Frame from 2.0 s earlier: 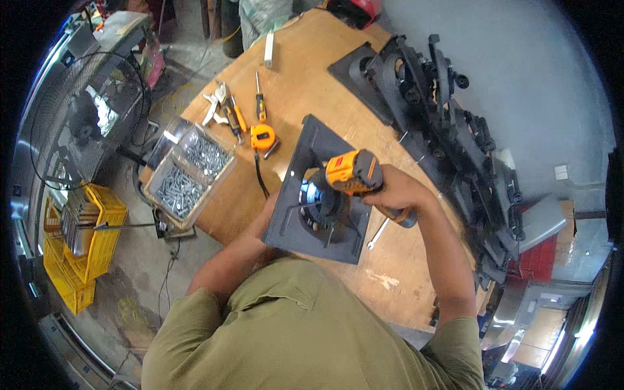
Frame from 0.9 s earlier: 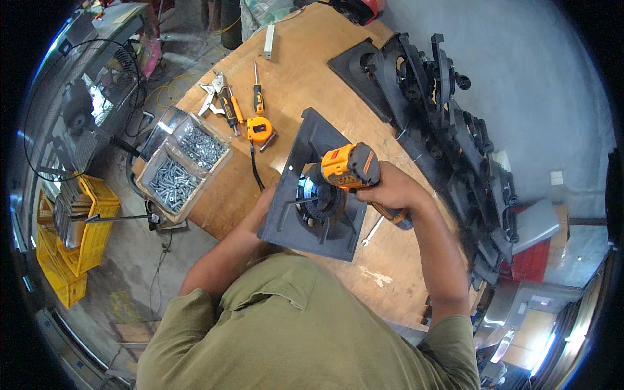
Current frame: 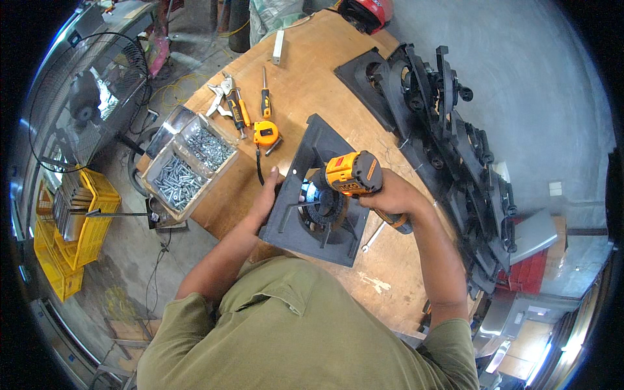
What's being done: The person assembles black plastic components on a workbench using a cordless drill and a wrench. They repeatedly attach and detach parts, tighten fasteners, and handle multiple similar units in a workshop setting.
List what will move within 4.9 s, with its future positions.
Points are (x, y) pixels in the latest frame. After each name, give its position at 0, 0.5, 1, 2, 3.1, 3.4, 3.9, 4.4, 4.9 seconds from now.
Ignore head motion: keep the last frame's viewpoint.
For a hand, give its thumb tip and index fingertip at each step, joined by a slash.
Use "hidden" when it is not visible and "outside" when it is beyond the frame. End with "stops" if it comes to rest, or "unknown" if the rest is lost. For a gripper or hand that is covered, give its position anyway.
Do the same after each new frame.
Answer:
orange cordless drill: (358, 178) (354, 181) (357, 182) (407, 264) (426, 279) stops
small silver wrench: (373, 237) (373, 237) (373, 237) (373, 237) (368, 232) (382, 229) (371, 213) (362, 228) (382, 214)
black stove frame with burner fitted: (318, 201) (318, 201) (319, 200) (326, 194) (360, 211) (360, 199) stops
left hand: (277, 170)/(297, 189) (290, 165)/(304, 178) (301, 170)/(299, 178) (317, 259)/(335, 237) (354, 212)/(367, 203) (363, 193)/(369, 187) (363, 190)/(368, 182) (362, 194)/(370, 187) (364, 192)/(369, 178)
right hand: (360, 205)/(356, 185) (367, 208)/(356, 187) (373, 190)/(348, 172) (395, 273)/(410, 255) (368, 242)/(371, 235) (385, 235)/(382, 226) (370, 214)/(370, 213) (367, 228)/(368, 224) (382, 218)/(387, 214)

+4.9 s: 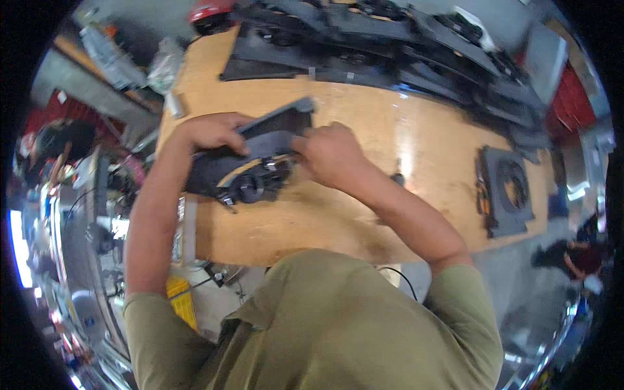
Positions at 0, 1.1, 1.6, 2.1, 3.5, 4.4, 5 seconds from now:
small silver wrench: (291, 158) (289, 161) (288, 153) (285, 148) (281, 146) (293, 175) (292, 170)
black stove frame with burner fitted: (253, 161) (252, 153) (253, 154) (252, 152) (249, 152) (251, 143) (247, 141)
left hand: (243, 158)/(262, 139) (248, 145)/(265, 135) (254, 143)/(267, 132) (256, 139)/(266, 130) (257, 135)/(264, 131) (248, 118)/(251, 114) (244, 112)/(232, 99)
right hand: (300, 160)/(306, 152) (294, 163)/(303, 164) (297, 152)/(308, 148) (302, 147)/(311, 140) (302, 147)/(312, 142) (305, 174)/(314, 172) (304, 170)/(309, 169)

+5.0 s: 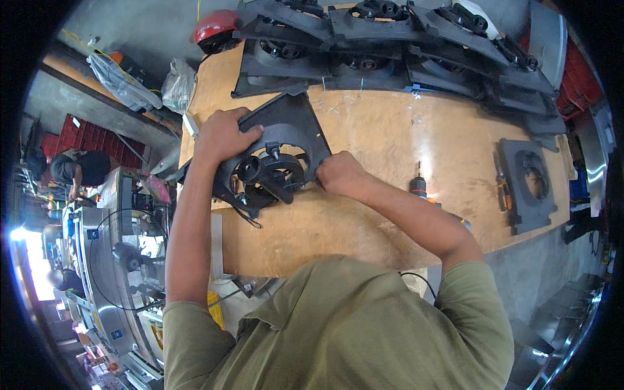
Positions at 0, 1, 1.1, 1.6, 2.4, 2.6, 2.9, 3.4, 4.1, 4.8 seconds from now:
small silver wrench: (312, 182) hidden hidden (313, 185) (314, 184) (315, 184) (315, 184) (307, 201) (294, 198) (291, 208)
left hand: (259, 130)/(246, 118) (259, 134)/(247, 119) (259, 135)/(246, 119) (265, 129)/(248, 122) (268, 127)/(250, 119) (270, 126)/(253, 119) (272, 126)/(254, 119) (245, 113)/(240, 119) (240, 146)/(240, 138) (240, 146)/(237, 135)
right hand: (324, 180)/(329, 180) (317, 182)/(322, 183) (318, 182)/(323, 183) (314, 188)/(326, 185) (318, 188)/(323, 189) (322, 188)/(329, 186) (319, 185)/(331, 182) (308, 203)/(317, 212) (292, 199)/(295, 206) (295, 202)/(286, 229)

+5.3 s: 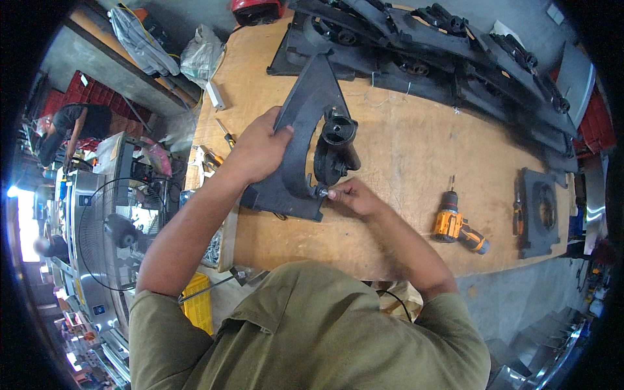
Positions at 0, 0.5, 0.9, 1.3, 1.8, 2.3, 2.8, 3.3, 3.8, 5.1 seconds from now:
small silver wrench: (330, 193) (328, 198) (322, 209) (332, 197) (339, 192) (334, 196) (315, 203) (342, 220) (368, 231) (368, 231)
black stove frame with burner fitted: (304, 141) (311, 141) (319, 144) (318, 145) (318, 144) (319, 144) (319, 146) (323, 145) (440, 158) (584, 167)
left hand: (289, 128)/(286, 116) (294, 130)/(293, 121) (302, 129)/(301, 117) (300, 129)/(298, 114) (301, 131)/(302, 119) (301, 131)/(304, 120) (302, 134)/(298, 114) (311, 131)/(320, 114) (404, 200)/(426, 157) (489, 235)/(494, 222)
right hand: (326, 194)/(330, 206) (325, 199)/(327, 216) (328, 202)/(315, 230) (330, 199)/(329, 212) (332, 194)/(338, 199) (329, 194)/(336, 204) (316, 206)/(306, 225) (352, 206)/(356, 200) (471, 189)/(437, 198) (592, 179)/(595, 175)

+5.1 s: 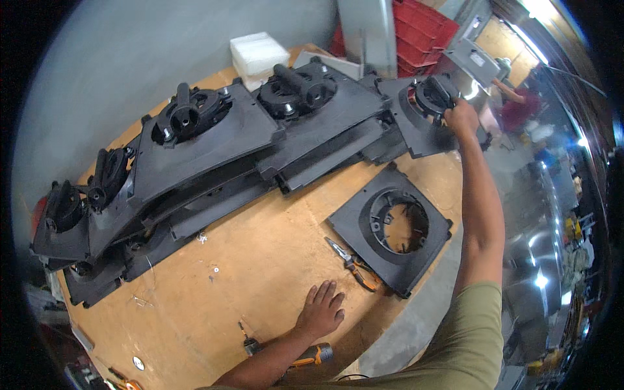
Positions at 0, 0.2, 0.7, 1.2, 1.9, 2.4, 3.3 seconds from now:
black stove frame with burner fitted: (429, 109) (405, 97) (390, 114) (395, 115) stops
black square stove frame: (394, 227) (394, 227) (394, 227) (394, 227) (452, 353) outside outside
left hand: (342, 311)/(341, 292) (342, 313)/(341, 296) (338, 313)/(337, 293) (340, 311)/(338, 291) (282, 326)/(277, 307) (159, 381)/(161, 365) outside
right hand: (451, 111)/(452, 100) (422, 101)/(422, 85) (401, 115)/(407, 100) (373, 270)/(388, 241) (484, 361)/(466, 334) outside (112, 351)/(125, 348)

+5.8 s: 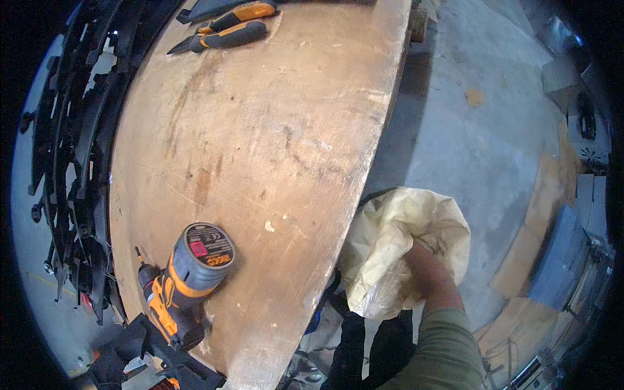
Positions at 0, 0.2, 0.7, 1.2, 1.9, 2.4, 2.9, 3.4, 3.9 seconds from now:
black square stove frame: hidden (158, 370) outside (195, 363) (188, 364) outside (198, 378) (189, 362) (195, 365)
black round burner with tube: hidden hidden (407, 369) outside outside outside (179, 383) stops
right hand: (388, 239)/(393, 228) (391, 244)/(394, 232) (439, 337)/(440, 320) outside (229, 340)/(239, 315) (183, 370)/(190, 364) (194, 342)/(207, 339) (186, 325)/(193, 311) (198, 330)/(207, 313)

